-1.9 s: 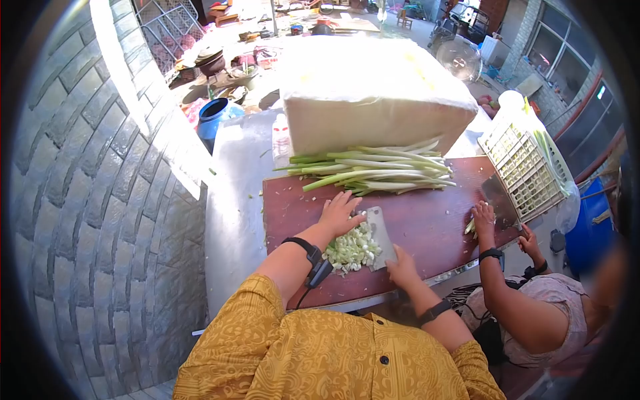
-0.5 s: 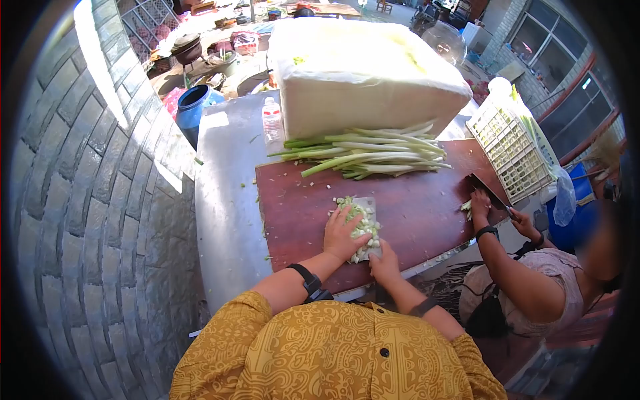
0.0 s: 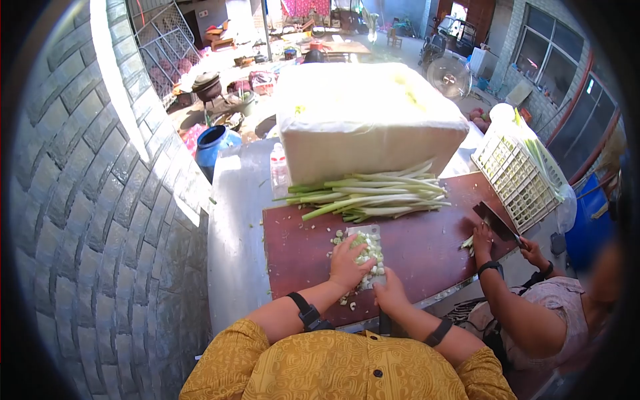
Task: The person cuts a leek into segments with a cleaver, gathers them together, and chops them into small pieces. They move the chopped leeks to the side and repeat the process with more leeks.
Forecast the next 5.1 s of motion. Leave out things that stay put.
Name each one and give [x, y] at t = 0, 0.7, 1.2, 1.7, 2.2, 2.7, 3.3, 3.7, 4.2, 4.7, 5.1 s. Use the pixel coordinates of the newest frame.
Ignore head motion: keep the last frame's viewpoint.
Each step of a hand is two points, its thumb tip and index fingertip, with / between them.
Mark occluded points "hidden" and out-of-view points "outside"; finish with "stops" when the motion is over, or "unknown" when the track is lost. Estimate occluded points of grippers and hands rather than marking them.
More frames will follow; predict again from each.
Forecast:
steel cleaver with dark handle: [370, 262] [421, 93] [409, 215] [405, 275] [377, 252] [359, 248] [359, 275] [360, 283] [345, 291] [351, 270] [374, 161]
pile of chopped leek pieces: [362, 254] [388, 80] hidden hidden hidden hidden hidden hidden hidden hidden hidden
small heap of chopped leek bits: hidden [342, 269] [342, 269] [342, 269] [342, 287] [338, 271] [339, 283] [336, 285] [329, 284] [334, 259] [358, 149]
left hand: [373, 261]/[364, 247] [380, 61]/[348, 47] [349, 192]/[347, 188] [351, 245]/[349, 229] [350, 290]/[355, 273] [346, 301]/[340, 262] [347, 301]/[334, 261] [346, 301]/[331, 262] [350, 291]/[336, 263] [358, 263]/[349, 237] [361, 142]/[343, 117]
right hand: [375, 284]/[377, 269] [416, 103]/[424, 102] [420, 235]/[417, 225] [411, 296]/[414, 282] [389, 270]/[394, 254] [378, 261]/[375, 242] [381, 288]/[377, 271] [372, 305]/[377, 287] [349, 313]/[355, 297] [355, 289]/[355, 276] [384, 182]/[381, 175]

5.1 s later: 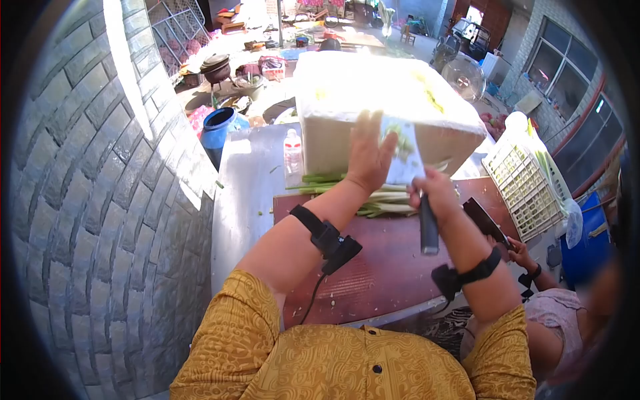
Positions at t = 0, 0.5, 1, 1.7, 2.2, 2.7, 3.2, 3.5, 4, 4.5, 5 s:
steel cleaver with dark handle: [404, 158] [431, 88] [415, 207] [447, 255] [440, 263] [393, 290] [365, 282] [363, 277] [357, 251] [442, 291] [429, 280]
long leek with green end: [369, 196] [369, 196] [369, 196] [374, 193] [347, 250] [336, 264] [336, 267] [334, 267] [330, 259] [369, 248] [335, 266]
left hand: [396, 137]/[378, 109] [345, 261]/[346, 239] [360, 205]/[358, 186] [374, 198]/[375, 190] [330, 259]/[331, 251] [314, 280]/[318, 267] [315, 281]/[319, 271] [316, 282]/[320, 273] [312, 273]/[315, 264] [389, 259]/[395, 242] [350, 281]/[359, 268]
right hand: [413, 180]/[409, 172] [433, 102]/[435, 98] [420, 231]/[417, 223] [449, 281]/[447, 268] [442, 287]/[441, 273] [400, 317]/[404, 299] [383, 307]/[385, 281] [386, 305]/[383, 276] [372, 278]/[376, 253] [441, 319]/[451, 301] [432, 308]/[441, 289]

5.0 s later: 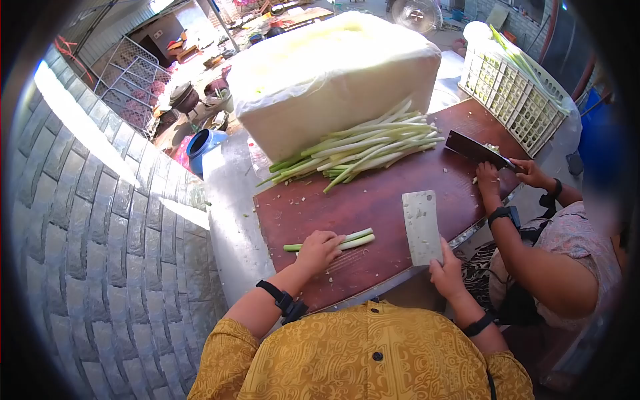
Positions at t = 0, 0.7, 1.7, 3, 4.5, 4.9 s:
steel cleaver with dark handle: [423, 230] [449, 254] [383, 211] [339, 211] [409, 240] [404, 244]
thin curved white leek: [370, 157] [380, 152] [335, 212] [333, 207] [338, 251] [340, 262]
left hand: [339, 253]/[344, 238] [345, 179]/[342, 172] [299, 238]/[300, 231] [315, 247]/[319, 241] [317, 259]/[319, 253] [333, 271]/[329, 251]
right hand: [434, 260]/[440, 236] [451, 286]/[461, 264] [409, 236]/[405, 208] [370, 223]/[350, 204] [432, 266]/[431, 239] [427, 272]/[425, 246]

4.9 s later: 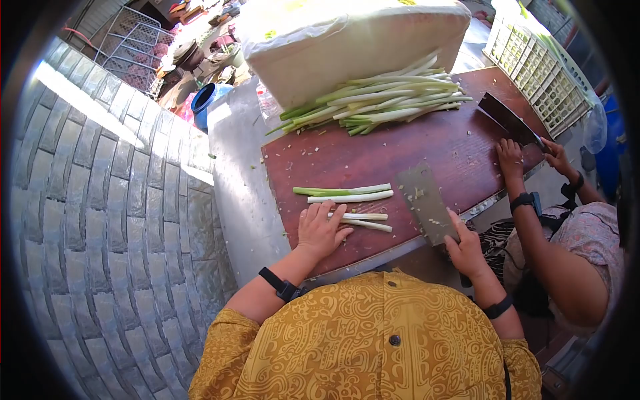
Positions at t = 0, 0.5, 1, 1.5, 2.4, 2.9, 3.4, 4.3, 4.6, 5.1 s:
steel cleaver with dark handle: [427, 206] [428, 210] [408, 188] [399, 198] [397, 200] [389, 206] [378, 207] [379, 191] [380, 209] [373, 182]
long leek with green end: [345, 193] [345, 194] [343, 199] [337, 203] [335, 206] [320, 218] [313, 218] stops
thin curved white leek: [355, 220] [351, 209] [355, 206] [356, 207] [354, 207] [347, 217] hidden hidden hidden hidden
left hand: [348, 230]/[345, 207] [367, 214]/[365, 181] [366, 208]/[355, 180] [366, 209]/[359, 186] [365, 206]/[367, 190] [358, 217]/[364, 204] [362, 215]/[364, 207] stops
right hand: [449, 239]/[450, 210] [448, 242]/[450, 212] [428, 216]/[427, 189] [422, 224]/[418, 198] [426, 233]/[415, 194] [415, 242]/[413, 224] [400, 249]/[401, 239] [401, 226]/[401, 216] [406, 246]/[406, 235] [394, 214]/[396, 204]

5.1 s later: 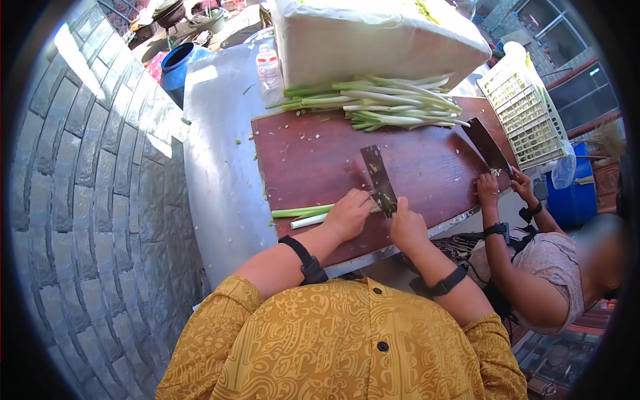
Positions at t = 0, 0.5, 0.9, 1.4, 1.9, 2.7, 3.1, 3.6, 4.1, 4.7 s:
steel cleaver with dark handle: [379, 182] [370, 195] [377, 195] [374, 178] [378, 211] [373, 209] [373, 183] [356, 191] [374, 179] [365, 204]
left hand: [367, 212]/[370, 206] [365, 213]/[371, 207] [365, 212]/[369, 206] [368, 214]/[371, 208] [360, 215]/[363, 209] [359, 214]/[362, 209] [359, 215]/[360, 210] [358, 214]/[359, 211] [352, 224]/[356, 215] [352, 219]/[353, 214]
right hand: [396, 216]/[400, 208] [395, 233]/[396, 221] [398, 231]/[402, 220] [389, 211]/[393, 201] [402, 249]/[404, 237] [398, 245]/[399, 232] [386, 214]/[392, 204] [382, 227]/[383, 215] [386, 212]/[394, 201] [389, 240]/[391, 228]

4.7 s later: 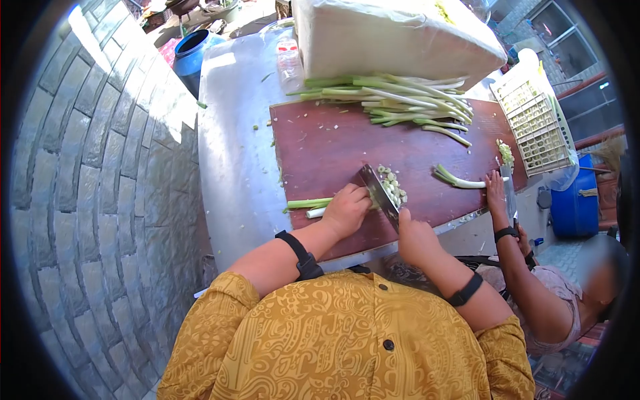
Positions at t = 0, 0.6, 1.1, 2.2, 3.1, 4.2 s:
steel cleaver with dark handle: [381, 196] [381, 201] [386, 177] [378, 203] [374, 204] [391, 197]
right hand: [403, 233]/[405, 221] [407, 238]/[409, 225] [396, 210]/[403, 201] [404, 240]/[406, 227] [401, 239]/[403, 226] [407, 234]/[413, 224]

